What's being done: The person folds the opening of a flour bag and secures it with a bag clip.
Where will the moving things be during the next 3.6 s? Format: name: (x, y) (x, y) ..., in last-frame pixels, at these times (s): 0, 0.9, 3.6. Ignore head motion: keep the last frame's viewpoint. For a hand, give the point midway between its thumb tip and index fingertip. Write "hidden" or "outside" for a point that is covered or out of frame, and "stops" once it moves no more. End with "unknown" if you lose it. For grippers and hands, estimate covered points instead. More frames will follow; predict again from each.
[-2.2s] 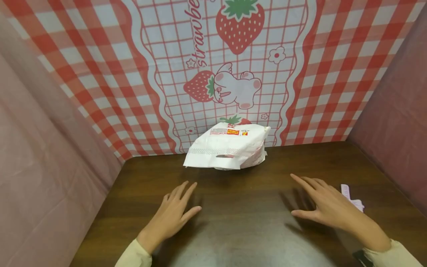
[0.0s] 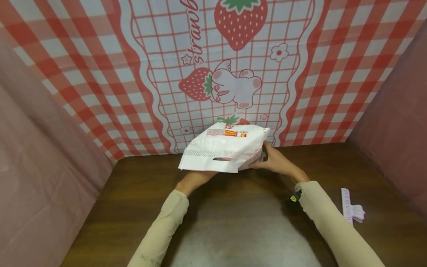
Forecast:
white flour bag with red print: (226, 148) (226, 147) (228, 162)
left hand: (220, 158) (220, 146) unknown
right hand: (256, 151) (253, 150) (258, 162)

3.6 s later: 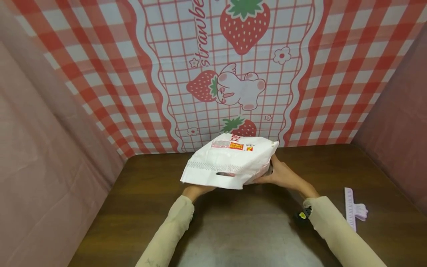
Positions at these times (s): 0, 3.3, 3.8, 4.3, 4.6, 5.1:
white flour bag with red print: (232, 161) (230, 195) (230, 202) stops
right hand: (261, 162) (269, 201) (269, 209) (278, 209) (285, 224) (268, 231)

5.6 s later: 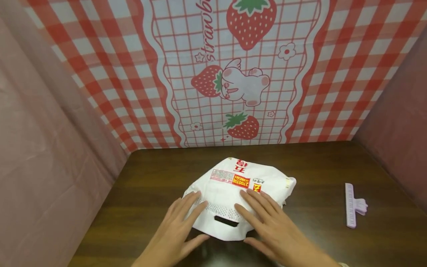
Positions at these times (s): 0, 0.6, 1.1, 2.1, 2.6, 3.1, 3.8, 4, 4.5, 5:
white flour bag with red print: (235, 195) (235, 196) (237, 194) (237, 190) (237, 183) (239, 175) (244, 168) (245, 169) (243, 171) (244, 172)
left hand: (213, 218) (206, 216) (202, 214) (184, 185) (187, 169) (191, 158) (203, 137) (203, 141) (202, 151) (207, 159)
right hand: (243, 222) (245, 223) (249, 226) (257, 183) (263, 160) (270, 143) (288, 133) (289, 135) (288, 156) (290, 159)

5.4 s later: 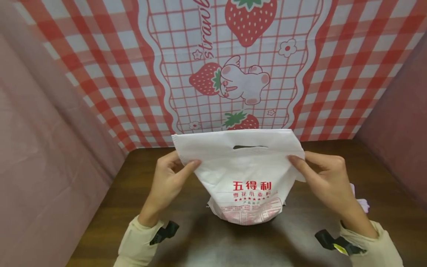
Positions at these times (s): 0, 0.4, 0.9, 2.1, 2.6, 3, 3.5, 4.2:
white flour bag with red print: (243, 174) (242, 174) (242, 174) (243, 176) (244, 178) (248, 181) (252, 182) (247, 178)
left hand: (205, 158) (203, 157) (203, 158) (193, 153) (189, 150) (216, 167) (274, 141) (262, 136)
right hand: (293, 159) (291, 160) (294, 163) (298, 173) (299, 173) (298, 173) (299, 174) (298, 170)

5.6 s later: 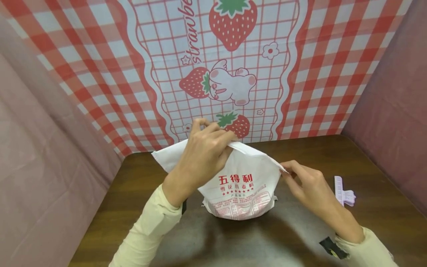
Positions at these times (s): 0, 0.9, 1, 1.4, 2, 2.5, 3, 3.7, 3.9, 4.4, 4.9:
white flour bag with red print: (234, 178) (236, 182) (235, 182) (237, 182) (236, 182) (234, 183) (234, 184) stops
left hand: (238, 142) (244, 155) (244, 156) (240, 165) (237, 151) (235, 155) (236, 157) (232, 162) (232, 162) (230, 167) (230, 168)
right hand: (284, 171) (284, 173) (284, 173) (283, 173) (283, 174) (278, 171) (273, 169) (262, 167) (239, 165) (236, 168) (237, 170)

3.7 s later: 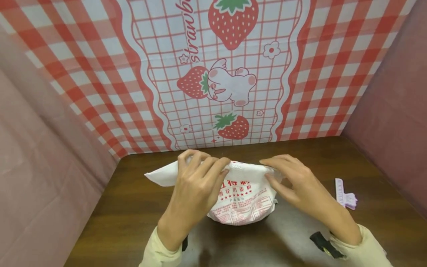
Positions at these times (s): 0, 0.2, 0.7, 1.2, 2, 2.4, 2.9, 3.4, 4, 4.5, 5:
right hand: (264, 170) (240, 168) (236, 172) (238, 174) (246, 173) (254, 173) (261, 172) (263, 173) (267, 172) (271, 172) (276, 172)

